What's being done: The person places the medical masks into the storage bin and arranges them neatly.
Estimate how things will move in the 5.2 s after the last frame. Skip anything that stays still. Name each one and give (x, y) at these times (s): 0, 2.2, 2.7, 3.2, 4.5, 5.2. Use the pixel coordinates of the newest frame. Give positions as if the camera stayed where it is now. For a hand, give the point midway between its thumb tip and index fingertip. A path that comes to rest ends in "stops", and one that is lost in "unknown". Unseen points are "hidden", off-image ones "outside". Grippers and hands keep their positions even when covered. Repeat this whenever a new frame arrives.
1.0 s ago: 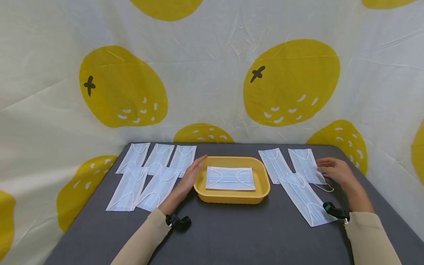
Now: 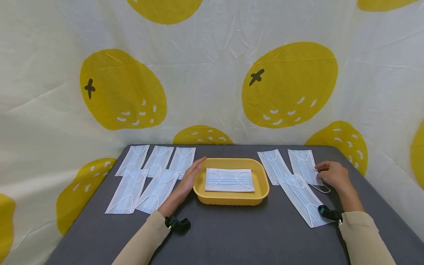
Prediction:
light blue medical mask: (305, 166) hidden hidden hidden (297, 151) (282, 151)

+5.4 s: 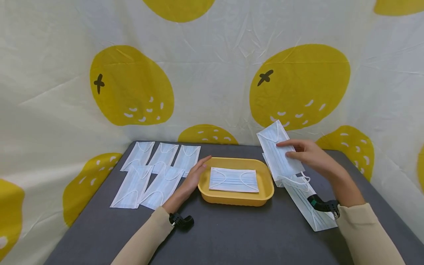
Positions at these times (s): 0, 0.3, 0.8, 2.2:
light blue medical mask: (280, 150) (267, 150) (248, 156) (238, 170)
right hand: (286, 150) (271, 150) (253, 154) (242, 165)

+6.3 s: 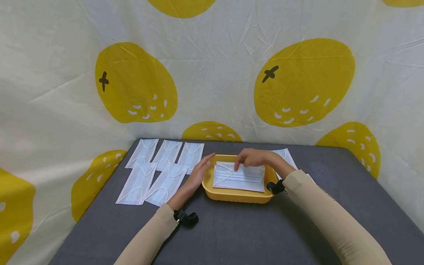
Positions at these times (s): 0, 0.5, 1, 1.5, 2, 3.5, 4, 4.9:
right hand: (246, 168) (244, 165) (245, 165) (241, 166) (241, 166) (242, 165) (245, 165) (259, 158)

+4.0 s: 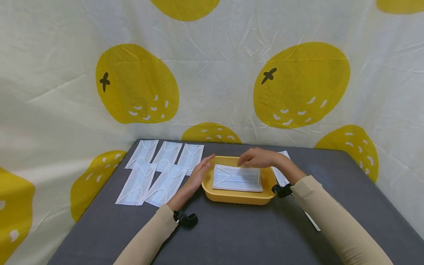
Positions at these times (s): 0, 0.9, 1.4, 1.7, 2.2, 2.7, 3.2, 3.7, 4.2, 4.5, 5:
light blue medical mask: (312, 220) (312, 220) (312, 220) (312, 220) (312, 220) (312, 220) (312, 220) (312, 220) (322, 206) (322, 203) (317, 196)
right hand: (244, 167) (259, 160) (285, 161) (299, 163) (306, 169) (309, 175) (314, 176) (315, 178) (316, 179) (317, 184) (317, 179)

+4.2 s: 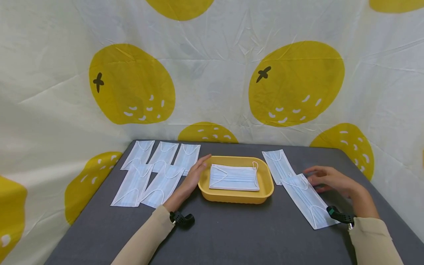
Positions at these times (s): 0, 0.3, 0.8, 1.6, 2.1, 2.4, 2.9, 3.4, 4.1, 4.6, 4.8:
light blue medical mask: (309, 201) (309, 201) (305, 192) (307, 182) (306, 179) (304, 176) (302, 174) (299, 172) (291, 166) (283, 165) (280, 161)
right hand: (312, 177) (313, 182) (313, 177) (315, 168) (313, 164) (312, 162) (310, 160) (308, 157) (300, 153) (290, 150) (286, 148)

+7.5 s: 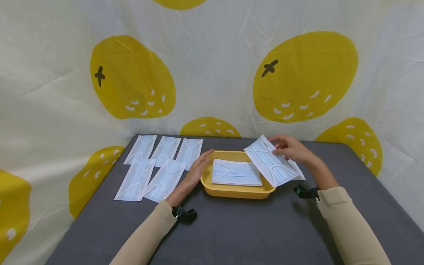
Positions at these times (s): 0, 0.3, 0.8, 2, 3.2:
light blue medical mask: (270, 160) (270, 160) (267, 161) (264, 161) (259, 163)
right hand: (275, 148) (274, 147) (270, 147) (267, 147) (258, 150)

